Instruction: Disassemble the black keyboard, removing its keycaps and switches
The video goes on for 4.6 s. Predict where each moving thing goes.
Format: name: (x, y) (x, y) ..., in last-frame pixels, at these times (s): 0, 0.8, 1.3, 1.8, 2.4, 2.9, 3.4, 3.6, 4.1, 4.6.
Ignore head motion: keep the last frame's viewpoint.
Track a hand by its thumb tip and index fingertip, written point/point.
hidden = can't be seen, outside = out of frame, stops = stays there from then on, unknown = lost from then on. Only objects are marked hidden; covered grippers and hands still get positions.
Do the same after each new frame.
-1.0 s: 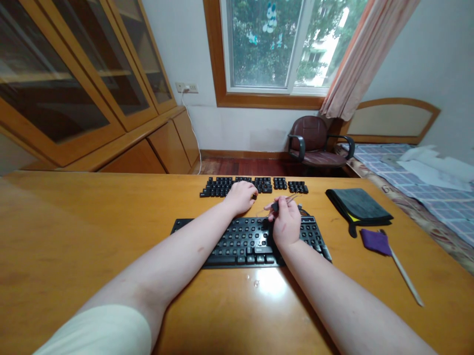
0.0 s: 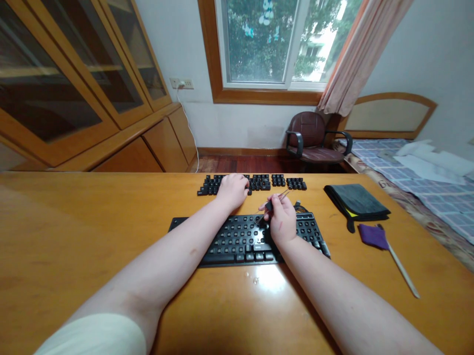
keycap and switch puller: (270, 206) (249, 224) (241, 238) (247, 234) (254, 225) (251, 220) (251, 220) (251, 220) (258, 215) (277, 205)
small black keycap: hidden hidden hidden hidden (247, 242) (241, 229) (241, 229) (240, 230) (240, 233) (243, 206)
left hand: (248, 190)/(247, 188) (248, 258)/(248, 239) (246, 255)/(250, 248) (248, 254)/(251, 243) (248, 245)/(249, 241) (242, 235)/(246, 220) (242, 235)/(247, 217) (243, 235)/(249, 225) (242, 228)/(239, 225) (241, 208)/(244, 203)
right hand: (275, 195)/(271, 200) (245, 224)/(244, 229) (238, 254)/(244, 260) (242, 237)/(245, 248) (252, 216)/(247, 229) (249, 215)/(244, 225) (248, 214)/(243, 225) (250, 215)/(242, 226) (261, 204)/(252, 216) (287, 195)/(274, 202)

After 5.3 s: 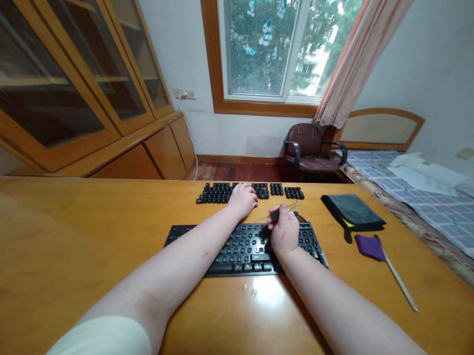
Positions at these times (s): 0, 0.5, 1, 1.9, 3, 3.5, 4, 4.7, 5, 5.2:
keycap and switch puller: (276, 214) (274, 215) (275, 214) (243, 240) (250, 240) (256, 238) (267, 229) (270, 217) (271, 197) (271, 199)
long black Shift keycap: (261, 256) (261, 256) (261, 256) hidden hidden (245, 250) (241, 238) (259, 212) (264, 198) (265, 200)
left hand: (257, 204)/(258, 203) (255, 198)/(257, 196) (255, 277)/(252, 253) (248, 267)/(245, 251) (247, 264)/(250, 255) (244, 257)/(249, 247) (237, 242)/(240, 232) (235, 236)/(235, 222) (236, 239)/(238, 226) (237, 239)/(239, 227)
right hand: (284, 204)/(272, 212) (284, 204)/(272, 212) (283, 205)/(273, 207) (238, 243)/(240, 249) (246, 242)/(245, 249) (254, 235)/(248, 241) (268, 229)/(260, 225) (267, 217)/(262, 211) (270, 200)/(268, 198) (269, 203)/(269, 201)

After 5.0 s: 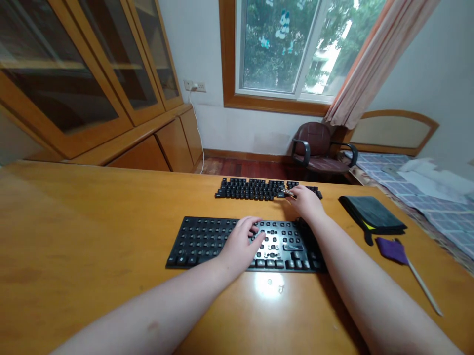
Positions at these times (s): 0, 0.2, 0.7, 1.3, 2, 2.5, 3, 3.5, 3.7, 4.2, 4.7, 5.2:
black keyboard: (251, 244) (251, 244) (251, 244) (251, 244) (235, 249) stops
keycap and switch puller: (290, 194) (289, 196) (287, 197) (289, 197) (311, 223) (294, 238) (280, 253) (288, 245) (291, 244) (293, 239) (300, 233) (294, 254)
small black keycap: (296, 254) (296, 254) (296, 254) (296, 254) (296, 254) (296, 254) (286, 256) (274, 257) (272, 253) (272, 246) (274, 249) (274, 252)
left hand: (261, 234)/(262, 221) (261, 234)/(263, 222) (261, 236)/(265, 225) (261, 236)/(265, 226) (274, 267)/(266, 248) (280, 285)/(281, 250) (277, 273)/(282, 258) (277, 266)/(283, 258) (275, 260)/(281, 254) (274, 259)/(280, 241) (276, 258)/(280, 251) (276, 259)/(274, 242)
right hand: (289, 197)/(286, 195) (287, 200)/(286, 198) (286, 200)/(286, 198) (286, 199)/(285, 196) (312, 223)/(300, 214) (296, 238)/(289, 234) (278, 262)/(275, 263) (284, 253)/(279, 255) (286, 251)/(281, 251) (284, 245)/(282, 247) (294, 237)/(289, 231) (282, 256)/(273, 249)

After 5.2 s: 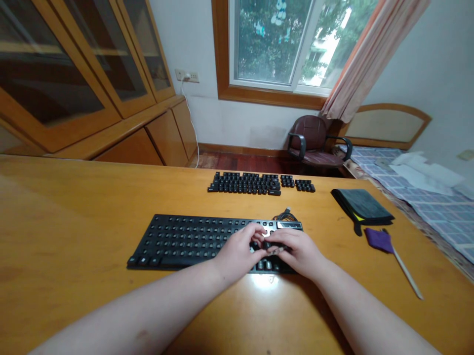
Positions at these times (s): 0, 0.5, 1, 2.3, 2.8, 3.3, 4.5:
black keyboard: (221, 244) (221, 244) (221, 244) (217, 243) (209, 246) stops
keycap and switch puller: (284, 247) (303, 191) (294, 194) (324, 182) (284, 234) (274, 242) (286, 239)
small black keycap: (265, 245) (298, 189) (291, 192) stops
small black keycap: hidden (281, 257) (281, 257) (281, 257) (281, 257) hidden (263, 245)
left hand: (266, 251)/(265, 235) (265, 248)/(269, 234) (264, 246)/(270, 236) (266, 267)/(270, 243) (272, 274)/(266, 253) (273, 274)/(268, 251) (267, 255)/(271, 246)
right hand: (272, 248)/(263, 241) (300, 194)/(299, 190) (291, 194)/(290, 191) (322, 181)/(314, 177) (287, 236)/(287, 242) (277, 248)/(275, 251) (283, 244)/(274, 239)

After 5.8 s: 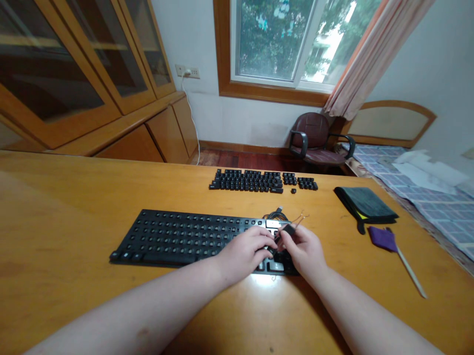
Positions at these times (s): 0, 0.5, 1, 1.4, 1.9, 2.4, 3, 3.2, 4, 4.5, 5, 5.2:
keycap and switch puller: (289, 230) (302, 233) (308, 220) (313, 193) (313, 194) (312, 193) (299, 194) (299, 194) (313, 193) (310, 192) (318, 186) (331, 183)
small black keycap: (271, 247) (292, 232) (293, 215) (304, 193) stops
left hand: (271, 253)/(279, 250) (267, 246)/(270, 237) (270, 250)/(270, 228) (268, 246)/(269, 227) (267, 244)/(269, 228) (267, 244)/(269, 228) (267, 243)/(269, 228) (267, 243)/(269, 228) (266, 243)/(269, 228) (267, 243)/(269, 228) (276, 271)/(279, 235) (273, 278)/(278, 236)
right hand: (281, 233)/(280, 236) (293, 235)/(287, 234) (297, 220)/(295, 215) (307, 194)/(308, 192) (307, 193)/(307, 189) (307, 193)/(307, 189) (297, 195)/(296, 187) (296, 196)/(295, 189) (307, 194)/(309, 190) (305, 193)/(306, 189) (314, 186)/(314, 182) (326, 188)/(317, 183)

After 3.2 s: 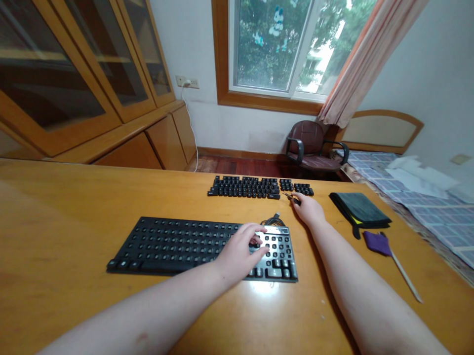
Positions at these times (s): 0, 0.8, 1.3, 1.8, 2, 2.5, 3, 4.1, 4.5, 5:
black keyboard: (209, 248) (209, 248) (209, 248) (209, 248) (207, 247) (199, 247) stops
keycap and switch puller: (295, 200) (309, 199) (306, 198) (314, 192) (325, 189) (275, 241) (276, 252) (290, 241) (288, 243) (293, 259)
small black keycap: (276, 263) (276, 263) (276, 263) (276, 263) (276, 263) hidden hidden (263, 249) stops
left hand: (265, 248)/(267, 234) (263, 248)/(267, 234) (264, 249)/(267, 234) (274, 277)/(276, 240) (270, 285)/(275, 242) (272, 279)/(268, 255) (273, 269)/(272, 262) (268, 253)/(274, 242) (267, 254)/(275, 245) (267, 242)/(265, 241)
right hand: (293, 202)/(292, 195) (304, 199)/(305, 195) (302, 199)/(302, 195) (309, 192)/(310, 188) (320, 194)/(312, 189) (269, 246)/(270, 248) (274, 257)/(269, 260) (285, 243)/(276, 244) (282, 247)/(275, 247) (288, 266)/(280, 263)

